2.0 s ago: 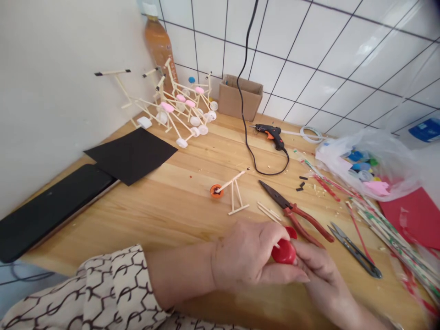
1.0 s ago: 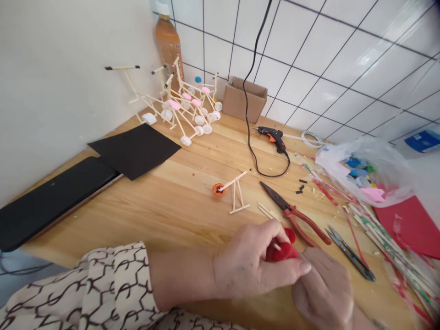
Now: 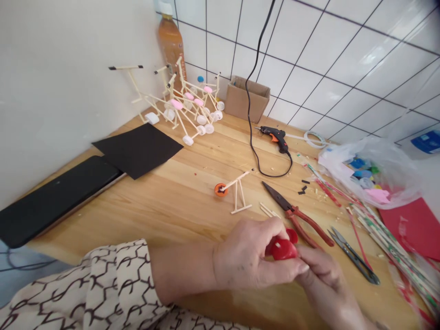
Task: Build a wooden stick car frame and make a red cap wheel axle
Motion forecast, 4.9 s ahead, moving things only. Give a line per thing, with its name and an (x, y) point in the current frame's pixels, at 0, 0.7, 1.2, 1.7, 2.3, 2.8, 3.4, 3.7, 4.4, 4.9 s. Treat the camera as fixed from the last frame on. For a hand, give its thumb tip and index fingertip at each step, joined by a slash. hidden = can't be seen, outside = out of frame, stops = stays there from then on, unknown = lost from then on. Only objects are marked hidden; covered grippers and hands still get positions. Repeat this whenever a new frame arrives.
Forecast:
red bottle cap: (283, 249) (281, 245) (280, 243) (281, 242) (280, 243) (276, 232) (274, 230) (271, 226) (256, 240) (257, 241)
short wooden stick: (278, 245) (277, 243) hidden hidden hidden (281, 238) (279, 239) (278, 236) (270, 238) (270, 238)
left hand: (306, 273)/(283, 256) (305, 266)/(282, 252) (303, 262)/(281, 249) (308, 268)/(283, 250) (310, 269)/(283, 252) (283, 256)/(282, 232) (289, 253)/(276, 235) (286, 250)/(275, 232) (259, 246)/(257, 243) (262, 250)/(256, 243)
right hand: (291, 264)/(290, 282) (293, 260)/(290, 277) (288, 260)/(291, 277) (291, 258)/(286, 266) (293, 260)/(283, 254) (283, 243)/(286, 261) (289, 253)/(281, 256) (286, 245)/(278, 247) (301, 241)/(292, 233) (294, 244)/(284, 228)

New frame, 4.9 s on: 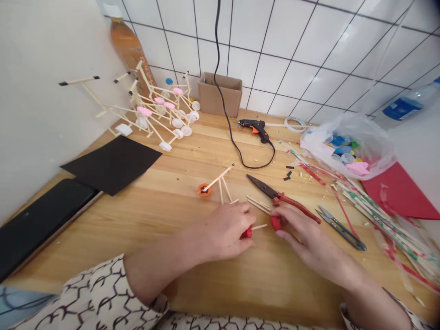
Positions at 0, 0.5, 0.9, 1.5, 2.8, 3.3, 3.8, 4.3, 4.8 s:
red bottle cap: (247, 233) (246, 230) (247, 235) hidden (251, 242) stops
red bottle cap: (276, 222) (277, 223) (277, 229) (272, 231) (263, 220) (260, 215) (261, 210) (258, 203) (260, 204)
metal thread snips: (342, 229) (342, 229) (342, 229) (342, 229) (336, 224) (341, 227) (340, 230) (282, 215) (277, 216)
left hand: (252, 240)/(246, 235) (248, 235)/(247, 235) (253, 244)/(247, 240) (279, 253)/(275, 227) (269, 240)/(274, 217) (269, 229)/(273, 209) (264, 210)/(275, 200) (263, 205)/(269, 196) (262, 206)/(269, 198)
right hand: (281, 229)/(270, 216) (284, 229)/(271, 221) (280, 232)/(266, 223) (277, 230)/(272, 214) (334, 227)/(336, 231) (334, 227)/(338, 235) (342, 224)/(323, 227) (289, 228)/(274, 215) (282, 225)/(270, 225)

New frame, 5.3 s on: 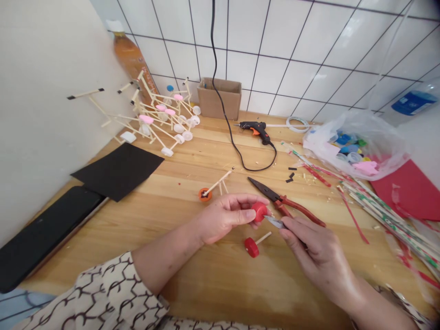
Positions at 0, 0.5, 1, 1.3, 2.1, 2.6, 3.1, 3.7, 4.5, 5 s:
metal thread snips: (278, 224) (278, 224) (277, 223) (277, 223) (274, 226) (275, 227) (274, 227) (274, 230) (271, 229) (269, 232)
left hand: (263, 216)/(271, 205) (264, 218)/(269, 210) (264, 218)/(269, 209) (264, 218)/(268, 209) (267, 225)/(262, 214) (265, 226)/(262, 219) (264, 226)/(262, 220) (264, 226)/(263, 220) (265, 225)/(262, 223) (263, 226)/(261, 224)
right hand: (282, 232)/(276, 234) (282, 233)/(277, 230) (282, 233)/(278, 231) (283, 233)/(279, 232) (279, 236)/(280, 227) (279, 235)/(278, 229) (277, 235)/(275, 228) (276, 235)/(275, 244) (275, 234)/(273, 232) (269, 233)/(269, 254)

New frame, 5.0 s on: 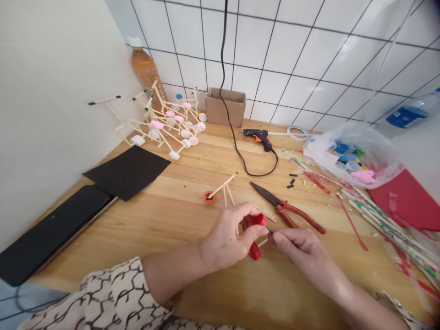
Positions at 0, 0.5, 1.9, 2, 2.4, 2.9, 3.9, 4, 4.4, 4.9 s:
red bottle cap: (258, 220) (260, 215) (261, 219) (261, 215) (261, 213) (262, 220) (259, 210) (260, 212) (262, 214) (262, 215)
metal thread snips: (272, 233) (274, 227) (272, 234) (272, 228) (273, 226) (274, 231) (279, 222) (279, 223) stops
left hand: (266, 228)/(264, 226) (270, 219)/(264, 222) (270, 226)/(268, 217) (269, 224)/(270, 211) (271, 222)/(270, 214) (271, 230)/(272, 218) (263, 204)/(269, 202) (264, 205)/(269, 203) (265, 208)/(269, 208) (265, 210)/(272, 208)
right hand: (271, 235)/(270, 256) (275, 232)/(272, 238) (272, 230)/(269, 254) (273, 230)/(271, 249) (274, 234)/(277, 223) (279, 237)/(275, 246) (287, 231)/(280, 230) (286, 232)/(279, 230) (282, 232)/(281, 237) (284, 231)/(280, 230)

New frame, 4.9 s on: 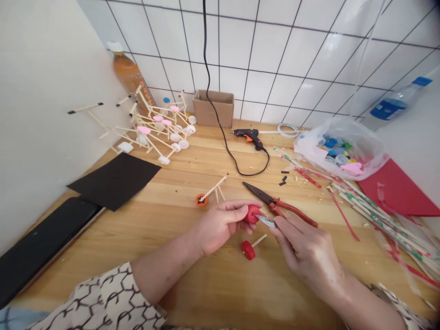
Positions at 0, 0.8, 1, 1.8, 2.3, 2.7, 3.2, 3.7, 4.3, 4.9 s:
left hand: (255, 209)/(263, 207) (257, 215)/(261, 210) (257, 215)/(261, 211) (260, 218)/(260, 209) (260, 225)/(259, 212) (257, 228)/(260, 215) (255, 210)/(258, 202) (258, 214)/(261, 211) (257, 211)/(259, 216) (260, 215)/(253, 219)
right hand: (275, 228)/(272, 228) (275, 232)/(274, 223) (275, 233)/(275, 224) (273, 233)/(276, 225) (271, 234)/(274, 224) (274, 232)/(271, 232) (276, 228)/(277, 239) (277, 231)/(273, 230) stops

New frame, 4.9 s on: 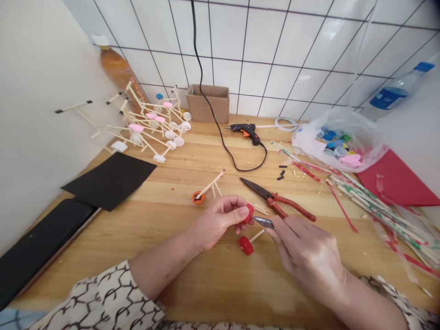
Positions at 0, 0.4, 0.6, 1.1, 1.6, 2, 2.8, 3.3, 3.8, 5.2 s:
red bottle cap: (248, 213) (248, 212) (248, 211) (247, 209) (245, 210) (246, 208) (246, 209) (246, 220) (246, 224) (247, 229)
metal thread snips: (265, 223) (264, 221) (264, 223) (262, 221) (260, 218) (260, 220) (261, 221) (267, 225) (269, 230) (271, 235)
left hand: (256, 210)/(250, 215) (256, 209)/(249, 214) (257, 211)/(248, 215) (256, 210)/(247, 213) (255, 211)/(247, 212) (255, 210)/(247, 211) (254, 215)/(250, 213) (257, 228)/(254, 221) (256, 234)/(254, 224) (258, 242)/(259, 226)
right hand: (270, 230)/(271, 222) (269, 230)/(271, 220) (268, 227)/(268, 226) (267, 226)/(269, 230) (266, 226)/(268, 225) (265, 224)/(270, 233) (266, 226)/(269, 239) (271, 233)/(265, 228) (269, 237)/(268, 242) (270, 242)/(269, 255)

